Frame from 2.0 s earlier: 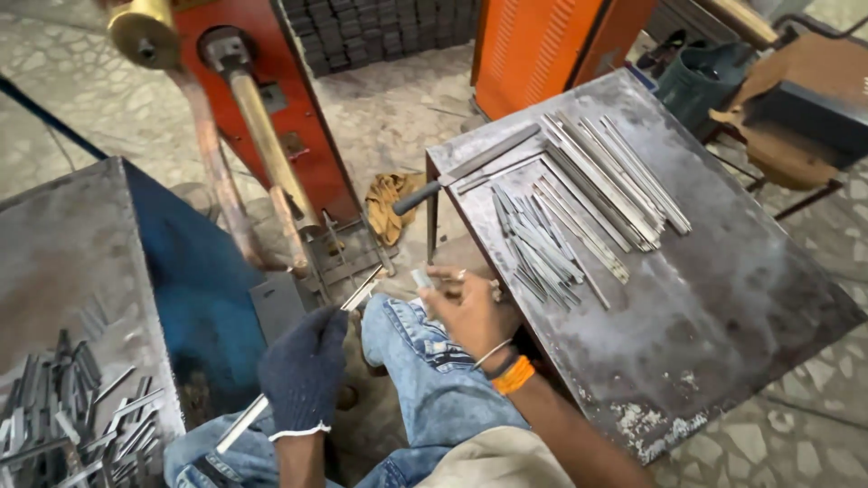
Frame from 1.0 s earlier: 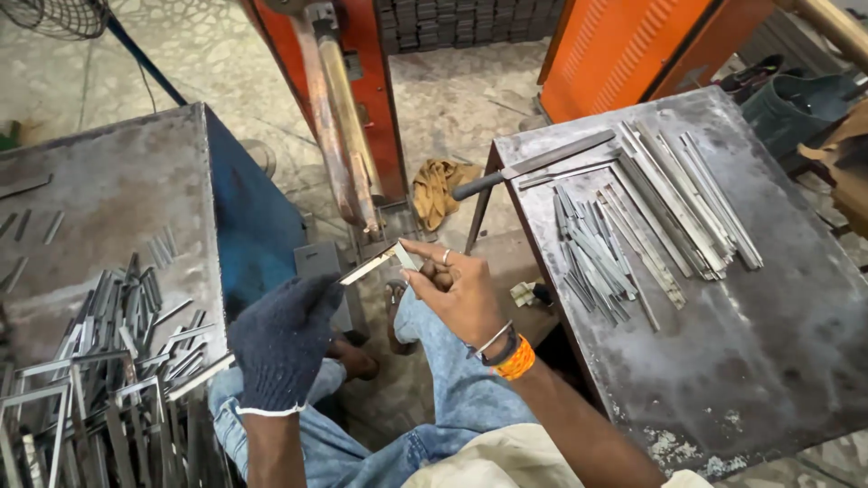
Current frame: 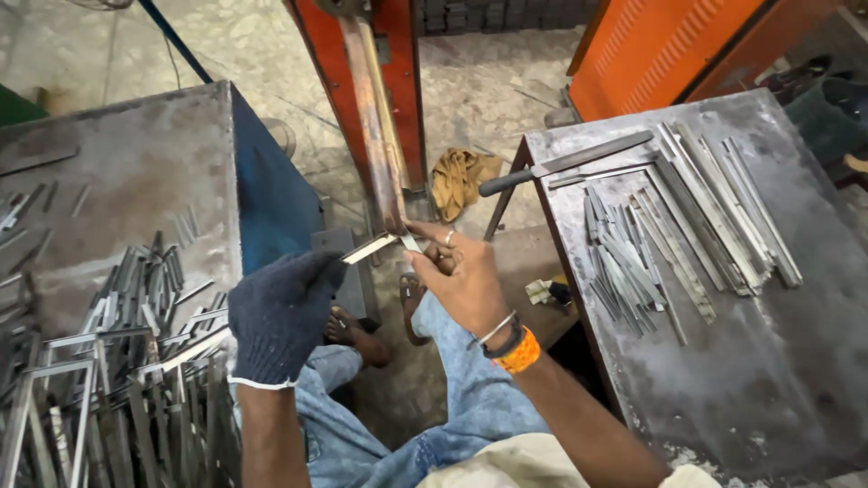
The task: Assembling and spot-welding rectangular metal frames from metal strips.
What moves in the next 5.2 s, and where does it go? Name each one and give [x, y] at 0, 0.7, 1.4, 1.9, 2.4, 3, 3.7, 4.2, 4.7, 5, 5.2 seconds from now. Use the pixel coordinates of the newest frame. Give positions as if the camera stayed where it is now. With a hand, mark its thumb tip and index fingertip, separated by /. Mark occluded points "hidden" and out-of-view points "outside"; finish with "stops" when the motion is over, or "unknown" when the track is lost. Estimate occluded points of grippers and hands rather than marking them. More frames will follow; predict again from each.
long metal strip (frame base): [269, 306] [394, 309] [626, 278] [636, 274] [548, 274] [524, 229] [520, 226] [518, 221] [524, 219] [505, 245] [498, 281]
short metal strip: [412, 247] [517, 271] hidden hidden hidden [658, 264] [648, 252] [644, 248] [652, 247] [613, 270] [499, 196]
short metal strip: hidden hidden hidden [614, 238] [490, 269] [383, 253] [394, 249] [395, 244] [398, 246] [390, 289] hidden
left hand: [338, 267]/[331, 256] [391, 317]/[389, 303] [471, 319]/[463, 311] [504, 328]/[494, 317] [485, 287]/[483, 259] [390, 272]/[375, 236] [399, 263]/[386, 227] [401, 258]/[387, 223] [407, 260]/[389, 223] [431, 297]/[427, 283] [498, 347]/[514, 342]
right hand: [409, 256]/[406, 222] [500, 274]/[524, 226] [600, 265]/[614, 259] [608, 243]/[621, 243] [528, 279]/[541, 260] [485, 233]/[487, 214] [477, 240]/[479, 214] [479, 236]/[480, 215] [483, 234]/[483, 213] [482, 253]/[480, 241] [501, 264]/[480, 270]

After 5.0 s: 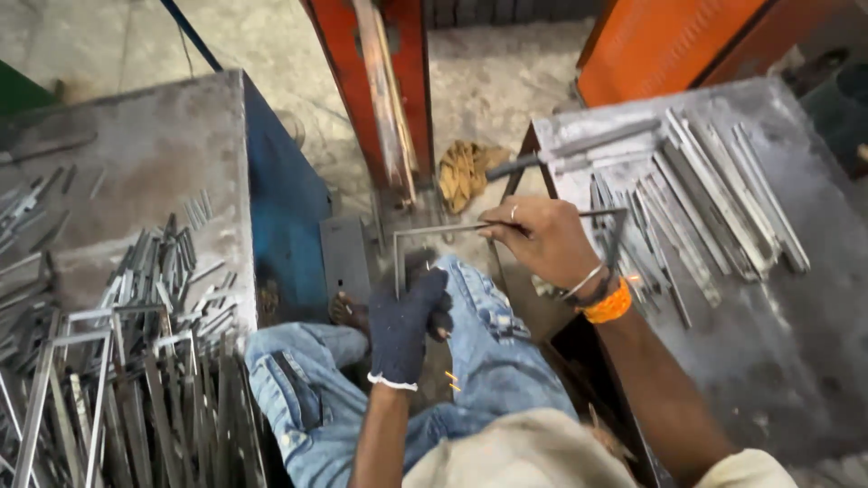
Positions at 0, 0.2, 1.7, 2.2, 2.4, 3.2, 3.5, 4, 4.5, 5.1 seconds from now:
long metal strip (frame base): [510, 222] [503, 258] [406, 305] [381, 338] [381, 340] [381, 341] [385, 332] [387, 334] [532, 238] [554, 243]
short metal strip: [614, 244] [504, 175] [361, 197] [357, 208] [364, 203] [367, 207] [366, 201] [366, 206] [414, 238] [419, 226]
short metal strip: [399, 266] hidden [501, 381] [474, 437] [479, 451] [467, 456] [472, 448] [479, 449] [651, 173] [661, 187]
long metal strip: hidden hidden [665, 216] [518, 305] [468, 315] [452, 316] [445, 311] [455, 307] [523, 163] [537, 176]
left hand: [438, 273]/[434, 261] [503, 324]/[518, 319] [404, 293]/[411, 290] [383, 326]/[357, 287] [385, 330]/[357, 295] [383, 322]/[367, 293] [388, 319]/[369, 284] [391, 322]/[365, 289] [462, 292]/[437, 280] [424, 224]/[409, 200]
right hand: [487, 230]/[486, 219] [506, 239]/[486, 245] [668, 222]/[671, 227] [504, 271]/[512, 223] [447, 287]/[445, 240] [428, 279]/[424, 232] [422, 278]/[422, 232] [432, 282]/[429, 233] [484, 211]/[460, 170] [458, 208]/[445, 194]

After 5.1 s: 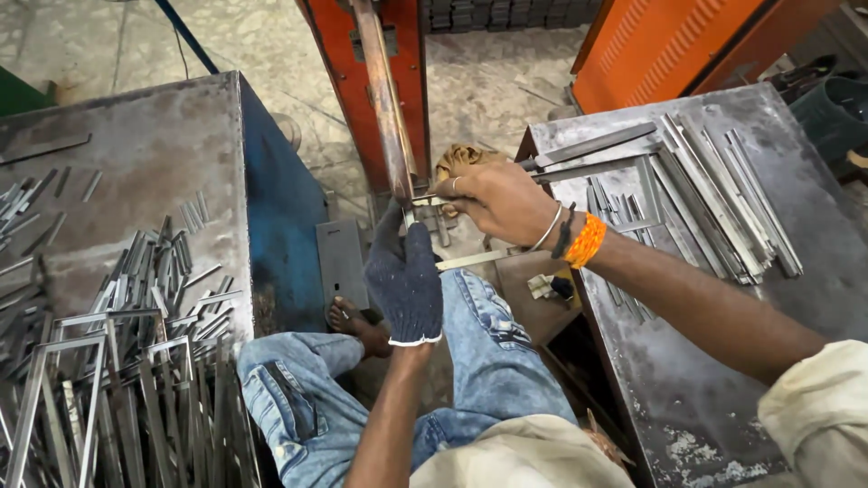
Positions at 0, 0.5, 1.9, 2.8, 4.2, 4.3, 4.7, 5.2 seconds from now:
long metal strip (frame base): [545, 245] [541, 247] [322, 364] [306, 313] [114, 424] [114, 424] hidden hidden
short metal strip: [412, 226] [414, 230] [171, 382] [165, 319] hidden hidden hidden hidden
short metal strip: [650, 191] [652, 191] [434, 277] [420, 248] hidden hidden hidden hidden
long metal strip: [529, 179] [530, 180] [289, 297] [278, 251] hidden hidden hidden hidden
long metal strip (second frame base): hidden hidden hidden hidden hidden hidden [679, 245] [669, 225]
left hand: [417, 224]/[403, 201] [416, 227]/[403, 207] [289, 260]/[344, 297] [292, 204]/[334, 248] [328, 302]/[322, 293] [410, 289]/[408, 280] [494, 285]/[493, 276] [492, 285]/[489, 278]
right hand: [452, 209]/[439, 195] [454, 210]/[440, 195] [428, 270]/[430, 246] [419, 240]/[420, 209] [458, 295]/[460, 290] [509, 277]/[515, 275] [633, 279]/[637, 277] [670, 240]/[683, 237]

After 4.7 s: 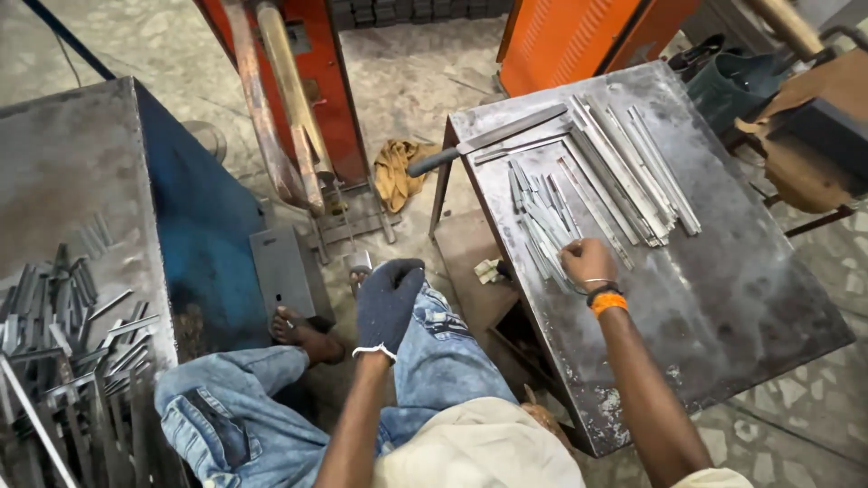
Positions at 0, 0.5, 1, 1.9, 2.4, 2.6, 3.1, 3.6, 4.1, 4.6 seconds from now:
long metal strip (second frame base): [597, 217] [586, 199] [594, 237] [441, 261] [399, 273] [378, 289] [235, 314] [172, 299] [164, 280] [155, 270]
short metal strip: hidden hidden hidden [550, 226] [569, 237] [586, 222] [367, 253] [330, 236] [315, 220] [314, 220]
left hand: [418, 273]/[417, 264] [417, 273]/[415, 267] [469, 255]/[464, 242] [444, 242]/[450, 235] [411, 245]/[421, 249] [403, 251]/[405, 246] [314, 271]/[309, 263] [273, 253]/[267, 245] [258, 234]/[255, 229] [256, 231]/[253, 224]
right hand: [561, 254]/[565, 251] [590, 214]/[601, 209] [586, 232]/[589, 227] [548, 236]/[553, 236] [577, 219]/[584, 223] [596, 210]/[603, 210] [371, 273]/[367, 239] [331, 250]/[327, 219] [316, 234]/[312, 204] [317, 233]/[312, 200]

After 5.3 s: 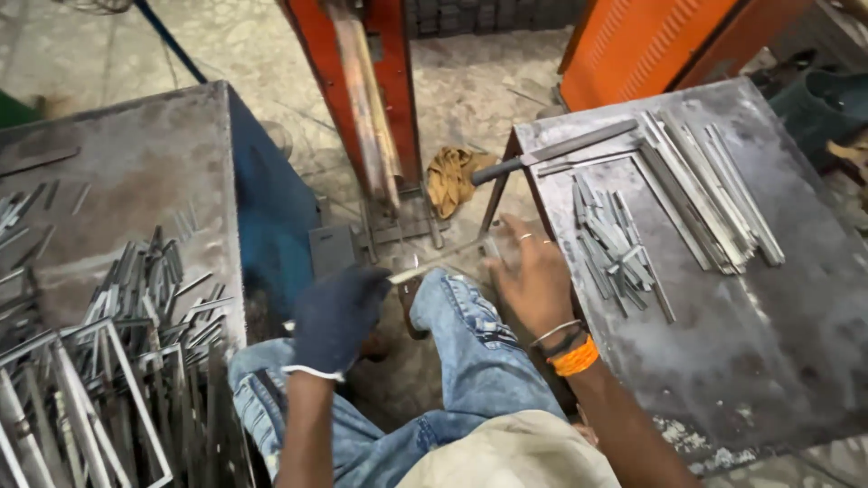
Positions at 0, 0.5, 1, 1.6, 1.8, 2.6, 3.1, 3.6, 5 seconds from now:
long metal strip (second frame base): [391, 281] [625, 290] [644, 269] [524, 233] [504, 213] [505, 200] [510, 193] [504, 192] [454, 292]
short metal strip: [494, 249] hidden hidden hidden hidden [627, 221] [629, 210] [622, 210] hidden
short metal strip: hidden hidden [629, 239] [404, 252] [366, 237] [390, 219] [390, 217] [392, 223] hidden
left hand: [384, 286]/[384, 277] [466, 273]/[461, 255] [529, 291]/[525, 272] [411, 259]/[401, 238] [370, 249]/[358, 218] [392, 225]/[383, 210] [394, 219]/[385, 208] [399, 220]/[353, 191] [439, 261]/[443, 258]
right hand: [489, 262]/[506, 213] [579, 279]/[577, 265] [615, 247]/[631, 252] [521, 226]/[520, 227] [490, 211]/[490, 209] [479, 201]/[484, 197] [479, 196]/[485, 192] [480, 207]/[488, 197] [641, 245]/[647, 247]

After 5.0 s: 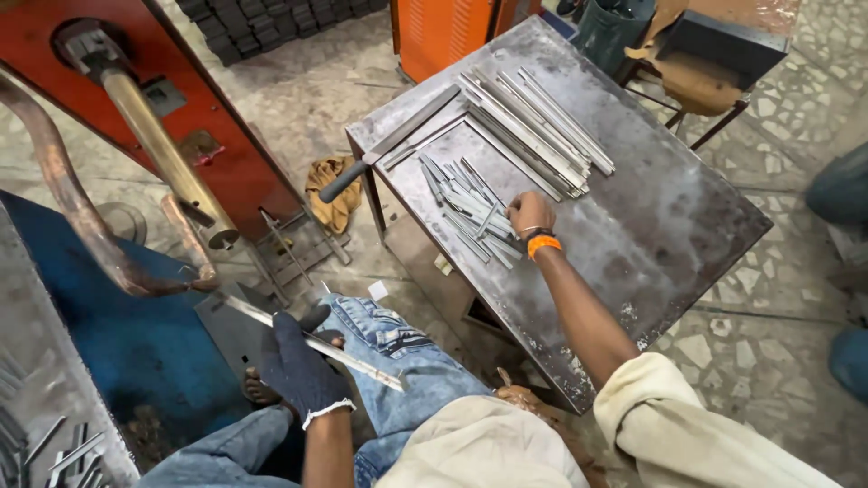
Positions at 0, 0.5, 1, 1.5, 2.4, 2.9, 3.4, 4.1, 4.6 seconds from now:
long metal strip (second frame base): [312, 342] [290, 359] [265, 373] [256, 381] [257, 386] [256, 388] [229, 413] [209, 456] [224, 444]
short metal strip: hidden [192, 283] [160, 298] [152, 302] [154, 305] [157, 304] [133, 310] [123, 322] [145, 312]
short metal strip: hidden [393, 384] [373, 394] [369, 404] [373, 411] [377, 420] [359, 459] outside outside
long metal strip: hidden hidden hidden hidden hidden [500, 193] [434, 249] [286, 375] [286, 378]
left hand: [280, 319]/[291, 310] [258, 335]/[258, 322] [230, 348]/[231, 334] [224, 356]/[218, 345] [225, 360]/[219, 344] [226, 364]/[223, 346] [198, 382]/[195, 363] [179, 418]/[128, 383] [191, 400]/[163, 372]
right hand: [506, 208]/[512, 209] [507, 199]/[511, 199] [522, 185]/[521, 182] [512, 195]/[521, 191] [506, 200]/[509, 198] [505, 198]/[513, 195] [412, 220]/[413, 188] [276, 383]/[258, 330] [274, 384]/[254, 331]

